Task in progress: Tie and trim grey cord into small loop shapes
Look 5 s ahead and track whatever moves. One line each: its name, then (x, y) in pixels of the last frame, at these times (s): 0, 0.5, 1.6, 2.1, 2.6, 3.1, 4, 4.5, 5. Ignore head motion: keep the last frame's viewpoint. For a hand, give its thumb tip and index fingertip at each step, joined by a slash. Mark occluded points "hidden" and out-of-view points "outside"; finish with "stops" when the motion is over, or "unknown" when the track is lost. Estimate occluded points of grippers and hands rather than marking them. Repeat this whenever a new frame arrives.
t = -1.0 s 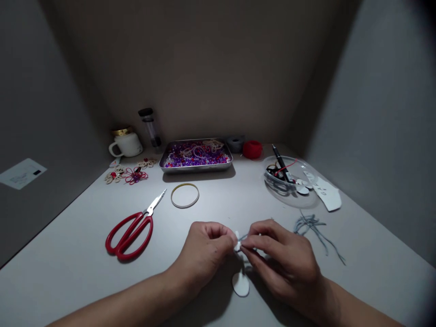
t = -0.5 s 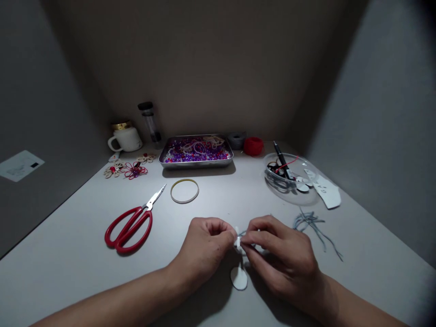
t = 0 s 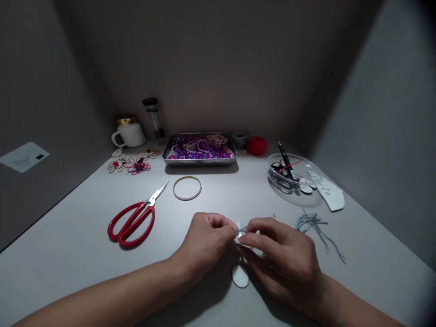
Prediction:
small grey cord loop: (243, 231) (244, 243) (248, 243) (245, 238) (247, 243) (247, 251) (245, 250) (243, 250) hidden
small white tape strip: (239, 234) hidden (245, 236) (241, 227) (242, 236) (246, 244) hidden hidden hidden
left hand: (236, 232)/(237, 240) (235, 236)/(241, 247) (248, 240)/(243, 253) (245, 230)/(238, 240) (245, 236)/(236, 246) (244, 249)/(241, 253) (242, 240)/(241, 252) (236, 244)/(240, 260) (239, 242)/(242, 258)
right hand: (251, 248)/(241, 244) (248, 233)/(245, 236) (246, 232)/(255, 238) (246, 231)/(249, 246) (250, 233)/(245, 238) (250, 247)/(247, 252) (245, 238)/(244, 249) (246, 244)/(242, 253) (247, 244)/(241, 253)

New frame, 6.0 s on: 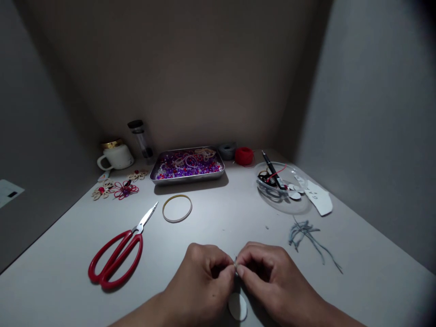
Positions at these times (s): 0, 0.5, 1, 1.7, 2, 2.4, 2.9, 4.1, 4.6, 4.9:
left hand: (232, 269)/(236, 293) (231, 270)/(236, 291) (231, 272)/(236, 287) (232, 273)/(236, 290) (230, 272)/(235, 289) (230, 264)/(235, 278) (231, 270)/(238, 284) (233, 268)/(236, 280) (230, 265)/(233, 277) (230, 269)/(234, 281)

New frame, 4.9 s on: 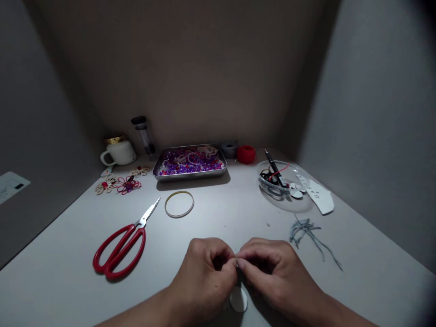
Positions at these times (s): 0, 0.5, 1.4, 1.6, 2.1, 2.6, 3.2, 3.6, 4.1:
small grey cord loop: (240, 268) (239, 267) hidden hidden (237, 263) (235, 258) (235, 257) (235, 253) (232, 246)
left hand: (231, 263)/(234, 274) (234, 260)/(234, 271) (235, 258)/(234, 268) (233, 260)/(233, 270) (231, 254)/(231, 258) (230, 249)/(229, 254) (229, 251)/(229, 255) (229, 248)/(231, 247) (240, 258)/(227, 245)
right hand: (240, 260)/(234, 272) (241, 260)/(235, 268) (237, 256)/(233, 267) (237, 258)/(233, 271) (236, 252)/(238, 259) (237, 249)/(238, 256) (244, 247)/(243, 254) (244, 241)/(244, 249) (240, 239)/(240, 250)

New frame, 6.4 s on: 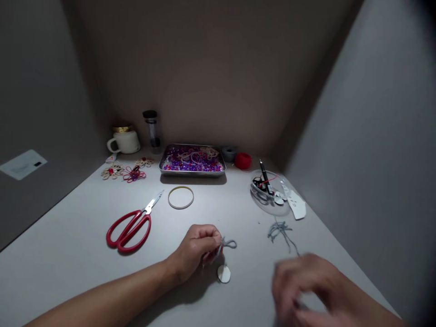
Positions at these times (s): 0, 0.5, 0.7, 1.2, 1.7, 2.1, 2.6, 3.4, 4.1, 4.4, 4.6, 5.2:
left hand: (223, 239)/(220, 251) (230, 231)/(220, 247) (231, 232)/(222, 249) (234, 238)/(226, 246) (236, 239)/(226, 249) (229, 241)/(226, 251) (225, 246)/(228, 254) (222, 253)/(225, 259) (223, 253)/(225, 257) (222, 244)/(222, 246) (223, 238)/(221, 244) (228, 248)/(227, 251)

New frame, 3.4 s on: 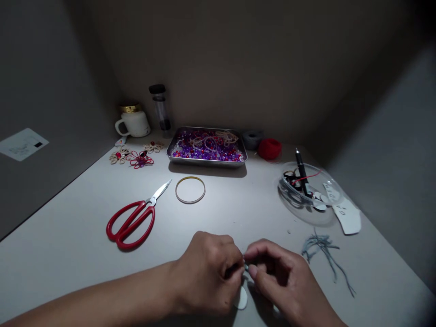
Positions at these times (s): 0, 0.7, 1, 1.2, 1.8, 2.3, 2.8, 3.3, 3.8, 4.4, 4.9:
small grey cord loop: (246, 267) (245, 256) (248, 256) (248, 258) (251, 259) (252, 258) (250, 257) (260, 257) (261, 254) (263, 251) (261, 230)
small grey cord loop: hidden hidden hidden hidden hidden (232, 269) (241, 265) (247, 257) (252, 256) (249, 256) (249, 256)
left hand: (236, 272)/(240, 280) (238, 273)/(240, 278) (237, 265)/(238, 268) (239, 254)/(237, 262) (247, 274)/(245, 277) (245, 272)/(236, 270) (247, 246)/(248, 271) (235, 227)/(242, 250) (256, 250)/(243, 269) (243, 241)/(244, 247) (235, 230)/(235, 237)
right hand: (248, 266)/(245, 263) (256, 279)/(245, 281) (266, 287)/(246, 280) (267, 258)/(260, 254) (259, 271)/(250, 262) (277, 259)/(264, 249) (262, 269)/(255, 271) (270, 243)/(285, 276) (275, 235)/(260, 268) (264, 244)/(259, 247) (252, 246)/(237, 235)

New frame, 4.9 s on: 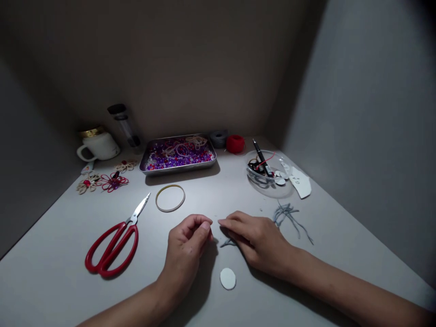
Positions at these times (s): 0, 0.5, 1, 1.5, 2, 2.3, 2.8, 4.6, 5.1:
small grey cord loop: (235, 216) (233, 203) stops
small grey cord loop: (228, 243) (228, 243) (233, 215) (235, 215) (235, 215) hidden hidden hidden hidden
grey cord strand: hidden hidden hidden hidden (322, 196) (217, 228) (221, 226) (225, 223) (230, 211)
left hand: (211, 222)/(213, 228) (213, 221)/(214, 228) (213, 222)/(214, 229) (215, 222)/(216, 231) (217, 226)/(219, 234) (217, 222)/(223, 234) (220, 222)/(218, 237) unknown
right hand: (231, 232)/(217, 226) (243, 207)/(230, 201) (244, 213)/(232, 208) (305, 207)/(307, 212) (305, 197)/(306, 207) (211, 221)/(220, 233) (217, 222)/(217, 229) (231, 207)/(230, 213) (234, 204)/(235, 210)

